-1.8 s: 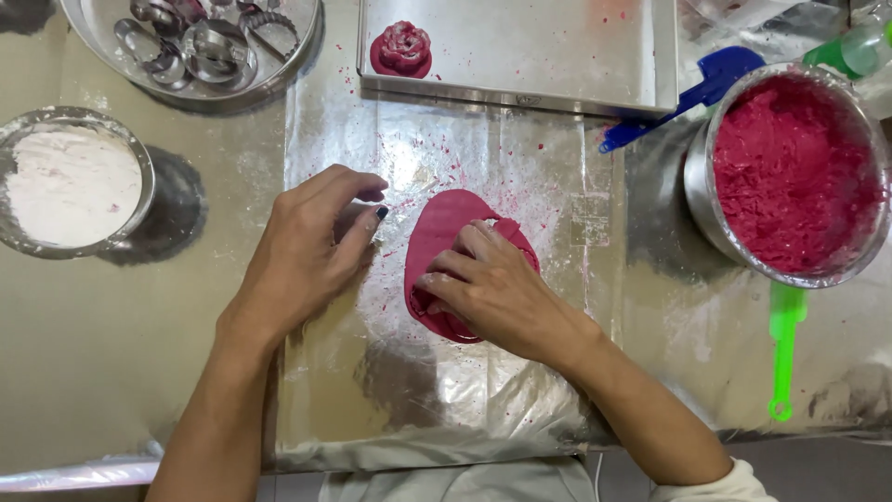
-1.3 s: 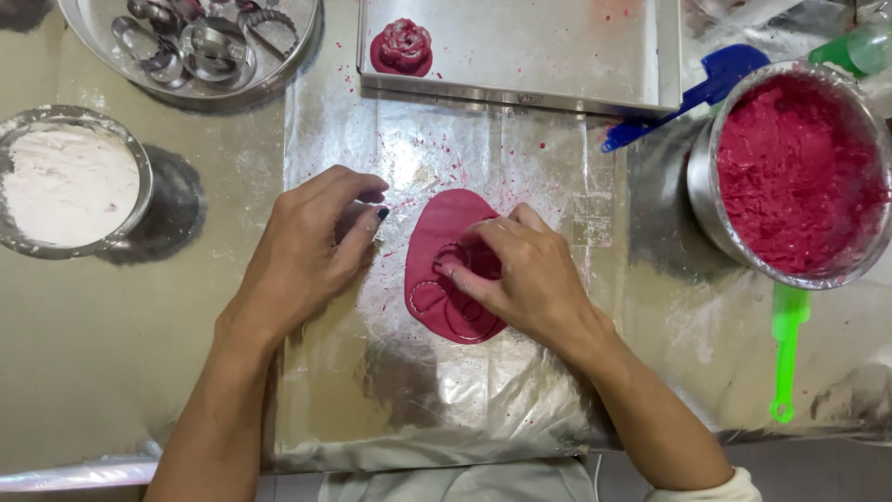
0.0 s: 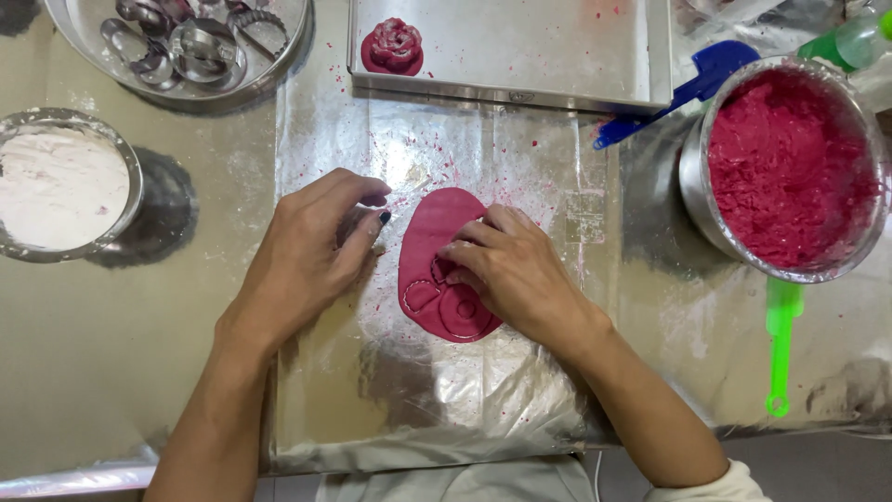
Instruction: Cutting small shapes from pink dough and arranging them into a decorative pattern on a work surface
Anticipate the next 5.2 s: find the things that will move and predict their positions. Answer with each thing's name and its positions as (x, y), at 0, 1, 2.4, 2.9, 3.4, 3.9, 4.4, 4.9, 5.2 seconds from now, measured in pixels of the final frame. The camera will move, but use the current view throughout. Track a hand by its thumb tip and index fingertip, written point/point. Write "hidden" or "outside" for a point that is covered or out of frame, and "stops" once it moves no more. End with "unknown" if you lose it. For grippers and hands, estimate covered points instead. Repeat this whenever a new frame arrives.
small half-moon metal cutter: (442, 269) (422, 256) (415, 262) (454, 225) (445, 230) (443, 228) (449, 221) (389, 210) (287, 177)
left hand: (375, 216)/(387, 199) (361, 211)/(371, 193) (362, 215)/(374, 196) (360, 215)/(371, 198) (363, 214)/(373, 198) (372, 219)/(383, 200) (374, 223)/(389, 199) (380, 218)/(390, 179) (291, 194)/(269, 140)
right hand: (446, 271)/(439, 252) (435, 249)/(416, 234) (416, 261)/(402, 247) (449, 236)/(461, 206) (449, 234)/(448, 215) (452, 233)/(442, 209) (450, 215)/(452, 180) (418, 207)/(415, 175) (477, 210)/(470, 187)

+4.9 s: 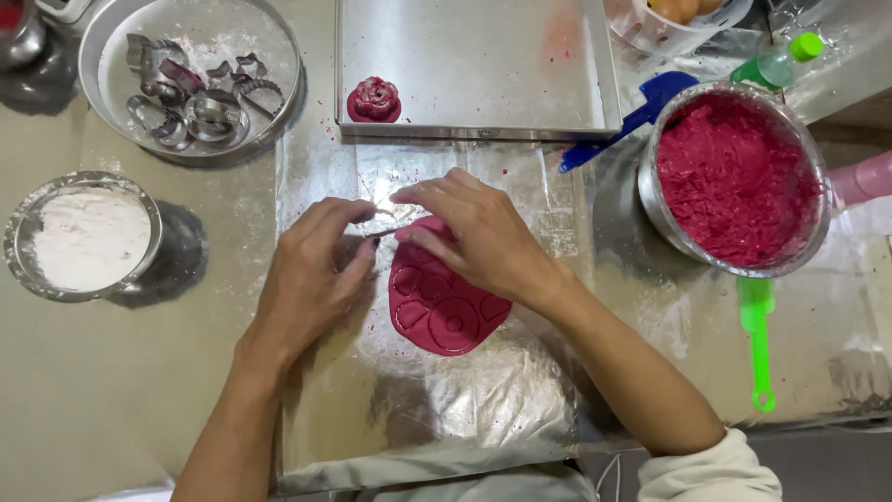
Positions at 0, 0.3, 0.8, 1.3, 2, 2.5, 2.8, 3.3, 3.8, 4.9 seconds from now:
small half-moon metal cutter: (376, 234) (288, 213) (281, 219) stops
rolled pink dough sheet: (447, 289) (447, 289) (447, 289) (448, 288) (459, 300) (460, 296) (456, 299) (455, 299) (462, 300) (476, 303)
left hand: (371, 243)/(377, 208) (292, 229)/(271, 184) (412, 262)/(428, 220) (399, 259)/(419, 217) (444, 290)/(453, 228) (439, 276)/(457, 231) (438, 266)/(449, 228) (438, 262)/(451, 230) (444, 270)/(456, 239) (492, 298)/(534, 259)
right hand: (403, 230)/(398, 203) (458, 232)/(451, 212) (465, 249)/(455, 226) (458, 248)/(453, 231) (477, 256)/(467, 243) (485, 252)/(479, 220) (486, 292)/(488, 258) (486, 293)/(491, 264) (497, 224)/(488, 204) (496, 271)/(483, 250)

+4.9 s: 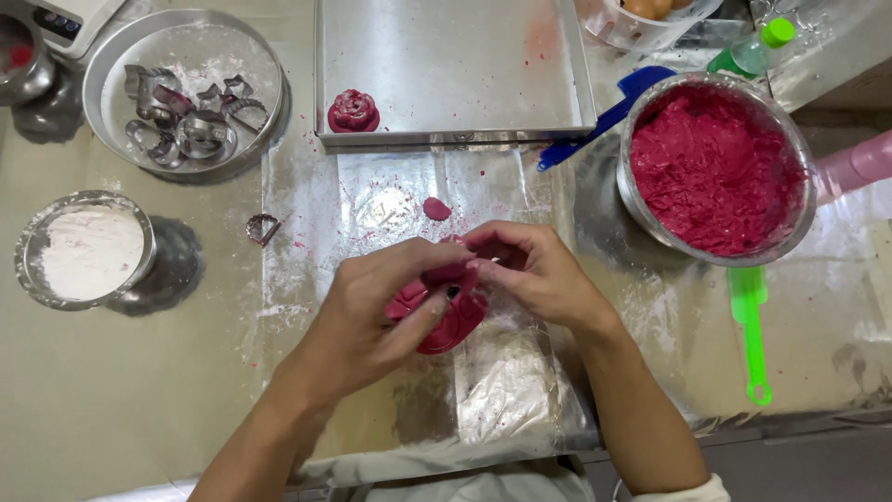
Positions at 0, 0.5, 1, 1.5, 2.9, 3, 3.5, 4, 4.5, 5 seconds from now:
rolled pink dough sheet: (443, 300) (462, 319) (435, 316) (437, 316) (431, 319) (429, 318) (428, 318) (441, 305) (555, 211) hidden
pink dough scraps: hidden (521, 258) (514, 216) stops
left hand: (445, 291)/(481, 252) (513, 246)/(524, 232) (380, 308)/(376, 293) (385, 330)/(378, 320) (402, 326)/(408, 294) (402, 325)/(408, 292) (400, 329)/(410, 301) (415, 277)/(427, 256) (404, 319)/(418, 287) (409, 304)/(429, 291)
right hand: (464, 268)/(452, 249) (514, 252)/(502, 232) (503, 228)/(503, 212) (462, 266)/(459, 253) (431, 303)/(420, 292) (430, 315)/(419, 301) (433, 323)/(417, 309) (441, 291)/(439, 275) (540, 208)/(543, 192) (514, 266)/(514, 241)

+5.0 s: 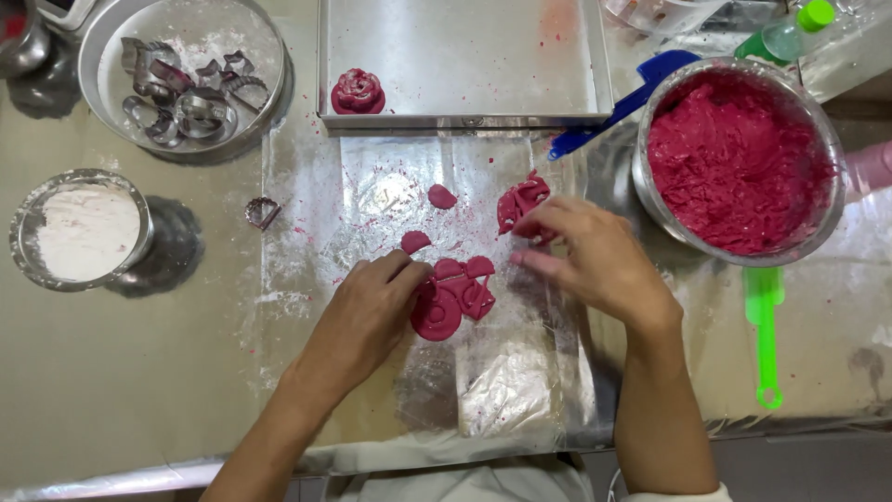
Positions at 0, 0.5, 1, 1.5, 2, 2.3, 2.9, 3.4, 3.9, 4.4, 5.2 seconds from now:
left hand: (409, 294)/(430, 281) (427, 287)/(447, 267) (425, 286)/(442, 270) (431, 291)/(454, 269) (475, 301)/(477, 292) (477, 304)/(474, 299) (464, 291)/(477, 274) (441, 273)/(460, 249) (455, 305)/(472, 255) (453, 288)/(480, 252) (460, 299)/(484, 246)
right hand: (519, 258)/(520, 233) (473, 322)/(472, 304) (479, 330)/(483, 306) (481, 308)/(493, 291) (528, 240)/(539, 227) (539, 224)/(541, 206) (506, 279)/(499, 251) (472, 292)/(473, 278) (482, 270)/(482, 260) (497, 264)/(490, 250) (499, 261)/(493, 249)

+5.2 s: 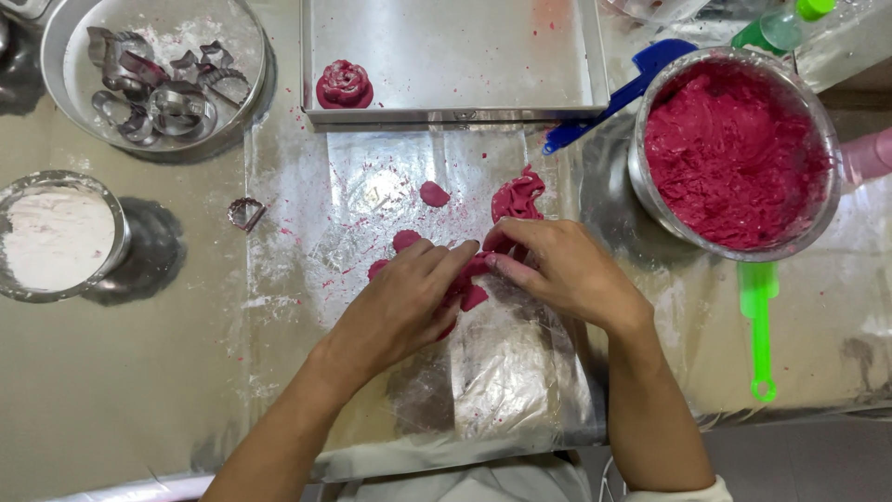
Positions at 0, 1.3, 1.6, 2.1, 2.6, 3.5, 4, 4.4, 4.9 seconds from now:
left hand: (455, 300)/(479, 245) (429, 260)/(436, 229) (401, 269)/(422, 236) (388, 300)/(405, 271) (391, 298)/(409, 278) (404, 300)/(412, 267) (395, 298)/(415, 264) (392, 277)/(415, 238) (412, 264)/(435, 242)
right hand: (495, 260)/(489, 247) (417, 275)/(413, 252) (477, 232)/(477, 213) (483, 244)/(476, 222) (438, 282)/(433, 282) (422, 275)/(415, 270) (433, 266)/(424, 257) (434, 255)/(426, 248) (439, 248)/(440, 230)

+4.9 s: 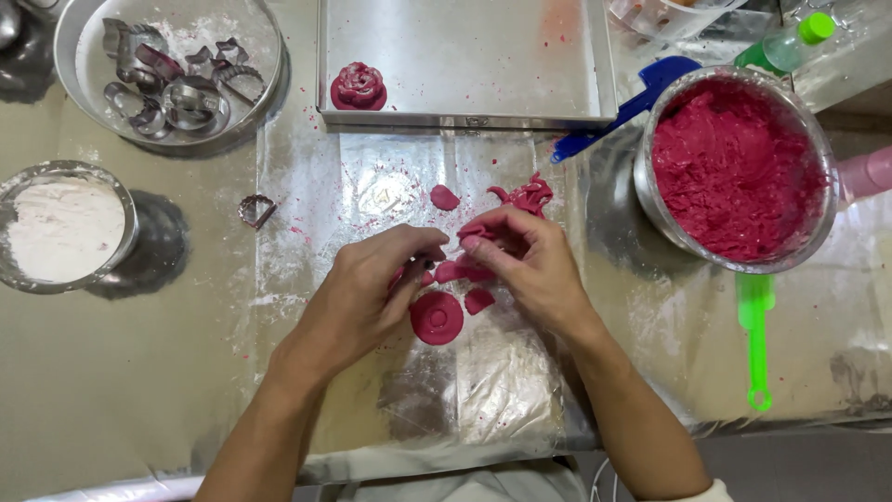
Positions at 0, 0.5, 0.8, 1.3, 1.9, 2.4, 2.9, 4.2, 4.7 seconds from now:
left hand: (427, 266)/(451, 245) (406, 313)/(427, 301) (404, 307)/(428, 297) (402, 306)/(429, 299) (402, 305)/(434, 297) (409, 306)/(436, 293) (402, 306)/(432, 297) (408, 290)/(429, 280) (446, 260)/(459, 258)
right hand: (453, 252)/(454, 234) (505, 227)/(504, 211) (473, 284)/(468, 262) (474, 278)/(472, 269) (471, 275)/(471, 268) (475, 262)/(475, 258) (470, 278)/(472, 268) (478, 256)/(474, 249) (465, 252)/(458, 242)

